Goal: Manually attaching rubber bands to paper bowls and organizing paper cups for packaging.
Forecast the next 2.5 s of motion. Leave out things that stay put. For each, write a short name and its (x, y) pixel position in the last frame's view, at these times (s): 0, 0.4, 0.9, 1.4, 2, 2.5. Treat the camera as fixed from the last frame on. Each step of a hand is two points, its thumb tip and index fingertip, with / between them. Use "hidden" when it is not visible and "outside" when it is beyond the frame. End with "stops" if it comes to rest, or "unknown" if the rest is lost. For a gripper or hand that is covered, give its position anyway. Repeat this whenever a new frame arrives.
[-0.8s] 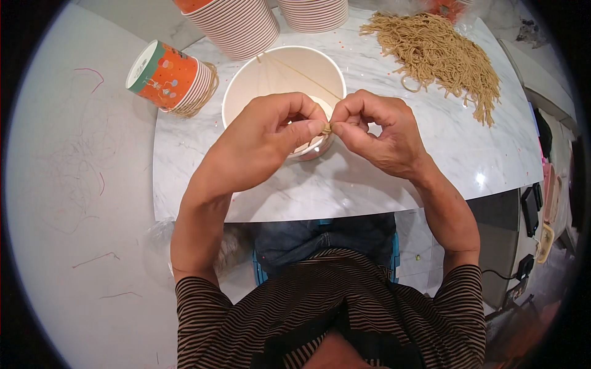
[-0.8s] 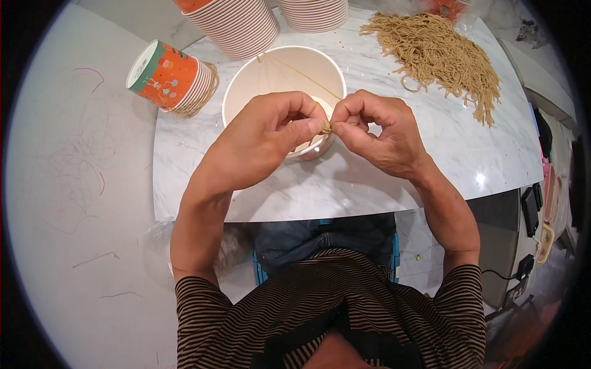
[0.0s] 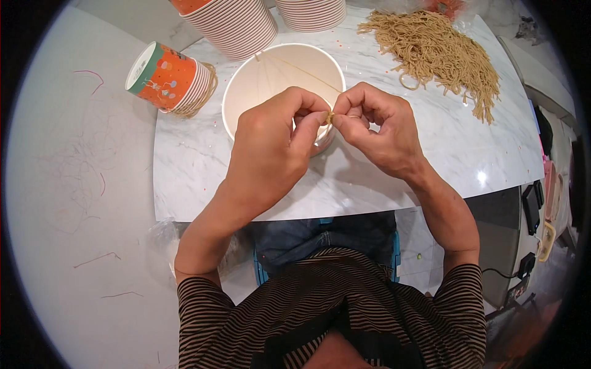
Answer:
left hand: (321, 118)/(320, 115) (320, 113)/(312, 93) (321, 115)/(314, 98) (301, 111)/(298, 92) (318, 118)/(320, 114) (318, 133)/(317, 130)

